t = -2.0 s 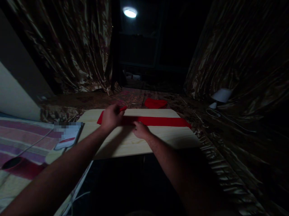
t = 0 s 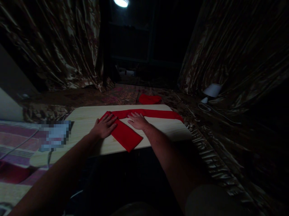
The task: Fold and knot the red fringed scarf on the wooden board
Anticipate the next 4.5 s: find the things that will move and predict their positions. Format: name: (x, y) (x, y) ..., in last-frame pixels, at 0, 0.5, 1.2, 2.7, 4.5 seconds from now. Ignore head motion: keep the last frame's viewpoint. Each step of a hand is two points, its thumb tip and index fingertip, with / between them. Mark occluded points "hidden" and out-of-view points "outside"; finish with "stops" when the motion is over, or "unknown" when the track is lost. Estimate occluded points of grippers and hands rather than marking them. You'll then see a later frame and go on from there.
right hand: (127, 121)/(128, 115) (157, 116)/(158, 112) (171, 118)/(172, 117) (169, 117)/(169, 118) (171, 118)/(171, 116)

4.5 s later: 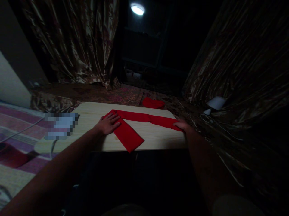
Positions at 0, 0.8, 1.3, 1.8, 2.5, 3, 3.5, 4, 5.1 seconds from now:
left hand: (120, 122)/(120, 116) (119, 122)/(119, 116) (118, 123)/(118, 115) (118, 122)/(117, 113) (110, 125)/(109, 127) (112, 126)/(111, 125) (110, 123)/(107, 124) (113, 121)/(111, 117) (107, 110)/(110, 109)
right hand: (173, 124)/(174, 123) (141, 118)/(142, 113) (150, 118)/(152, 114) (166, 121)/(169, 118) (132, 138)/(138, 133) (130, 144)/(135, 141) (134, 134)/(132, 125) (134, 129)/(131, 119) (132, 132)/(129, 125)

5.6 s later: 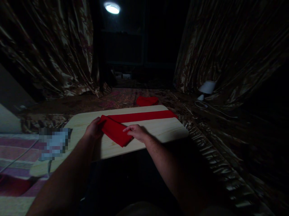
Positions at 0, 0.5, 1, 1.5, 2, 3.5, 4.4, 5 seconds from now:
right hand: (128, 135)/(123, 132) (130, 136)/(125, 131) (135, 135)/(129, 131) (136, 135)/(131, 132) (124, 142)/(123, 140) (121, 144)/(123, 142) (124, 147)/(128, 133) (135, 115)/(134, 116)

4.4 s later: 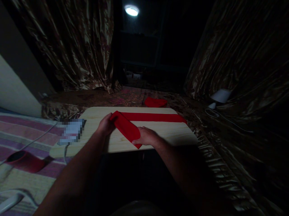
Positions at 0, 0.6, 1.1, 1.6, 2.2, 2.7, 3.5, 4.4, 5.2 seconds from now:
left hand: (113, 114)/(116, 113) (127, 114)/(127, 114) (132, 118)/(132, 113) (132, 116)/(130, 113) (131, 114)/(130, 113) (130, 112)/(128, 114) (130, 115)/(127, 115) stops
right hand: (132, 144)/(137, 132) (145, 114)/(143, 116) (145, 117)/(145, 115) (147, 119)/(148, 116) (148, 115)/(148, 115) (152, 113)/(153, 115) (161, 116)/(163, 116) (173, 111)/(173, 112) (160, 120)/(158, 122)

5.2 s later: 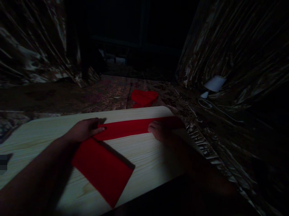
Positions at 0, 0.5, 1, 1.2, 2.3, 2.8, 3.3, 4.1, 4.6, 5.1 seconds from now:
right hand: (151, 129)/(149, 133) (152, 129)/(150, 133) (152, 128)/(150, 132) (154, 128)/(152, 132) (176, 123)/(173, 124) (172, 116)/(170, 117) (169, 122)/(166, 119) (173, 120)/(171, 118) (170, 119)/(169, 117) (149, 123)/(148, 115)

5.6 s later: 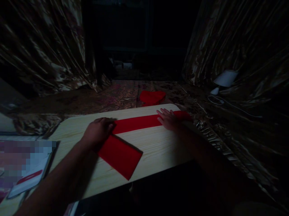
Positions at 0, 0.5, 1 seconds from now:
red fringed scarf: (127, 125) (123, 125) (120, 129)
left hand: (112, 125)/(110, 121) (110, 135)/(110, 125) (105, 139)/(103, 129)
right hand: (159, 119)/(157, 111) (135, 139)/(132, 135) (129, 158)/(125, 154)

